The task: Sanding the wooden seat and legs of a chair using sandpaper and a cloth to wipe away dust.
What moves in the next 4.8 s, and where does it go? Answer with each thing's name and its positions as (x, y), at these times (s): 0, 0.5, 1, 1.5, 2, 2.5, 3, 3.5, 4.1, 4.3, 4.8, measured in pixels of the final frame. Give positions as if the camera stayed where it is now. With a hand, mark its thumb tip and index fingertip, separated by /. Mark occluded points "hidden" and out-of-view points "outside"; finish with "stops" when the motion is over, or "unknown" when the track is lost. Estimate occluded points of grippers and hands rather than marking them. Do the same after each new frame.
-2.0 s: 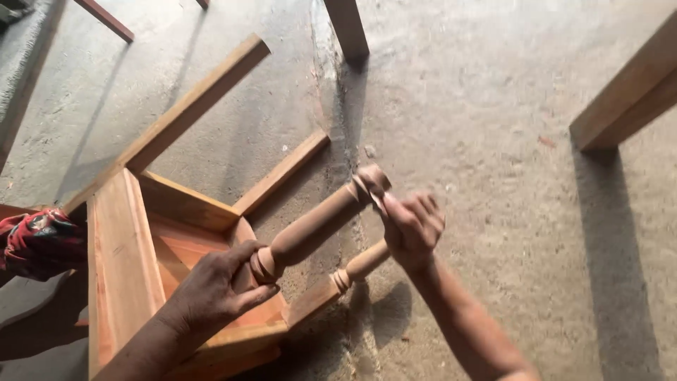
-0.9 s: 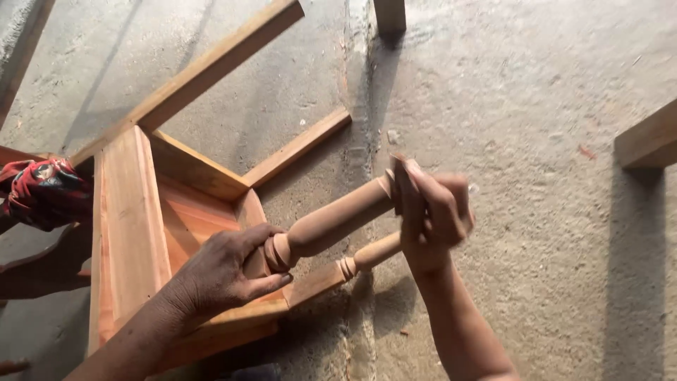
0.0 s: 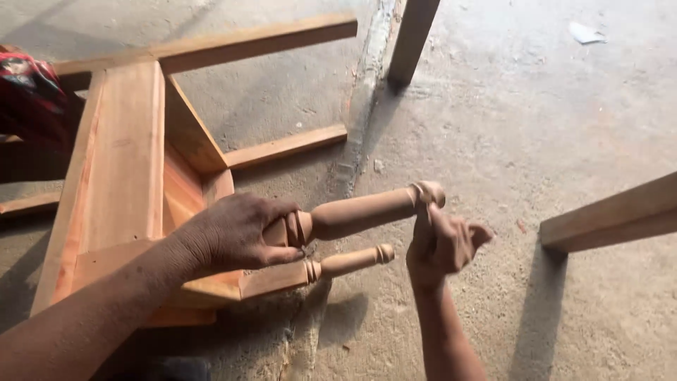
wooden chair: (175, 180) (173, 187) (174, 193) (171, 194) (183, 188) (180, 187) (181, 188) (180, 187) (164, 192) (156, 199) (159, 202)
folded piece of sandpaper: (426, 206) (423, 198) (409, 178) (407, 198) (436, 212) (429, 161) (436, 190) (438, 191) (445, 186) (430, 164) (327, 223)
left hand: (298, 256)/(294, 226) (298, 257)/(296, 220) (299, 265)/(295, 230) (303, 261)/(294, 231) (304, 259)/(296, 223) (304, 263)/(298, 233) (304, 262)/(297, 230) (307, 264)/(297, 227) (299, 257)/(294, 227) (301, 263)/(286, 230) (268, 273)/(244, 216)
right hand: (429, 200)/(431, 203) (425, 203)/(429, 203) (416, 176)/(420, 176) (404, 186)/(411, 192) (436, 215)/(439, 220) (433, 170)/(431, 178) (438, 188)/(442, 199) (448, 192)/(449, 198) (447, 171)/(446, 184) (428, 163)/(435, 176) (342, 226)/(332, 229)

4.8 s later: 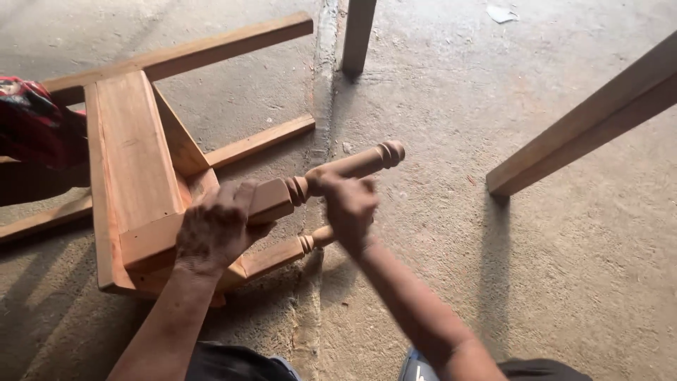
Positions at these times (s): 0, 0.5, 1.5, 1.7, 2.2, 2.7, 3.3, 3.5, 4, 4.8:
wooden chair: (178, 180) (177, 173) (165, 177) (170, 177) (177, 173) (173, 178) (155, 181) (147, 179) (156, 174) (179, 178)
folded piece of sandpaper: (317, 178) (380, 151) (380, 148) (341, 168) (368, 152) (303, 177) (302, 167) (289, 152) (286, 158) (436, 126)
left hand: (275, 227)/(249, 185) (264, 223)/(247, 179) (272, 224)/(246, 182) (271, 225)/(249, 179) (272, 216)/(250, 180) (264, 215)/(248, 180) (271, 219)/(241, 182) (266, 219)/(237, 187) (253, 204)/(238, 186) (261, 185)/(251, 210)
right hand: (329, 178)/(321, 182) (377, 152)/(379, 160) (381, 146)/(382, 155) (341, 170)/(344, 174) (366, 153)/(364, 162) (305, 178)/(307, 181) (290, 149)/(307, 163) (293, 152)/(308, 170) (283, 154)/(291, 161) (433, 129)/(443, 144)

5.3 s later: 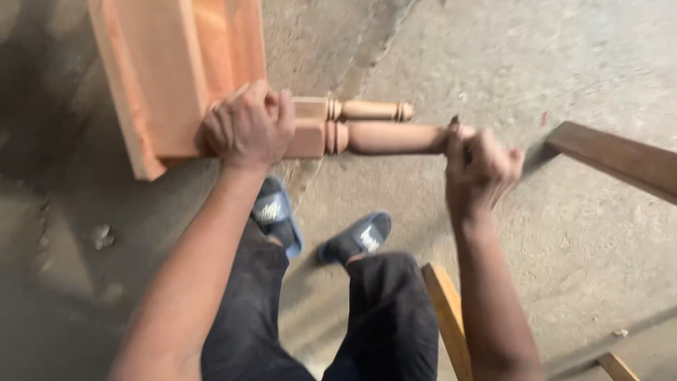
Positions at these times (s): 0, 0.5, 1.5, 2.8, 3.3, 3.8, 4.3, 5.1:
wooden chair: (206, 69) (193, 57) (195, 60) (190, 95) (187, 104) (180, 87) (184, 93) (180, 96)
folded piece of sandpaper: (456, 127) (449, 114) (459, 106) (459, 124) (451, 116) (431, 118) (450, 119) (449, 114)
left hand: (282, 94)/(272, 111) (275, 85)/(263, 97) (264, 71)/(257, 85) (257, 76)/(251, 87) (257, 81)/(253, 94) (252, 68)/(245, 79) (256, 73)/(249, 87) (251, 61)/(245, 76)
right hand: (456, 126)/(465, 149) (451, 114)/(464, 138) (459, 102)/(477, 126) (445, 114)/(463, 121) (462, 104)/(475, 122) (436, 111)/(453, 116) (445, 109)/(468, 123) (452, 116)/(465, 129)

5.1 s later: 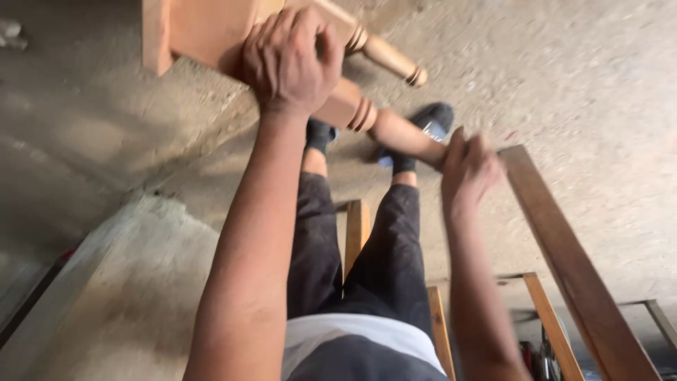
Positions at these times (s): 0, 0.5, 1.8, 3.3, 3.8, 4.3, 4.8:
wooden chair: (238, 21) (243, 23) (254, 5) (249, 34) (251, 23) (254, 11) outside
folded piece of sandpaper: (457, 135) (473, 171) (479, 170) (458, 127) (468, 141) (453, 128) (467, 137)
left hand: (329, 23)/(314, 32) (320, 30)/(310, 38) (321, 27)/(311, 46) (316, 31)/(297, 44) unknown
right hand: (458, 139)/(461, 154) (477, 177)/(463, 197) (478, 174)/(471, 196) (469, 121)/(464, 129) (469, 138)/(464, 147) (467, 128)/(459, 135) (476, 130)/(469, 143)

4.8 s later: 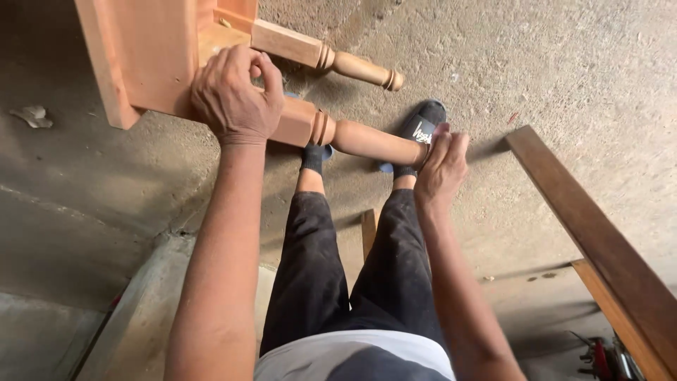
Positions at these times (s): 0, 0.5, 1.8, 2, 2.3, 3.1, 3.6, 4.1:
wooden chair: (190, 48) (192, 54) (191, 48) (192, 47) (190, 42) (197, 40) (196, 38) (191, 26)
folded piece of sandpaper: (441, 132) (443, 145) (421, 128) (426, 124) (425, 118) (454, 176) (432, 150) (431, 157)
right hand: (447, 124)/(446, 138) (463, 127)/(449, 124) (428, 121)/(420, 127) (428, 126)/(429, 128) (429, 118)/(428, 126) (467, 142)/(454, 146) (423, 136)/(415, 136) (448, 129)/(436, 141)

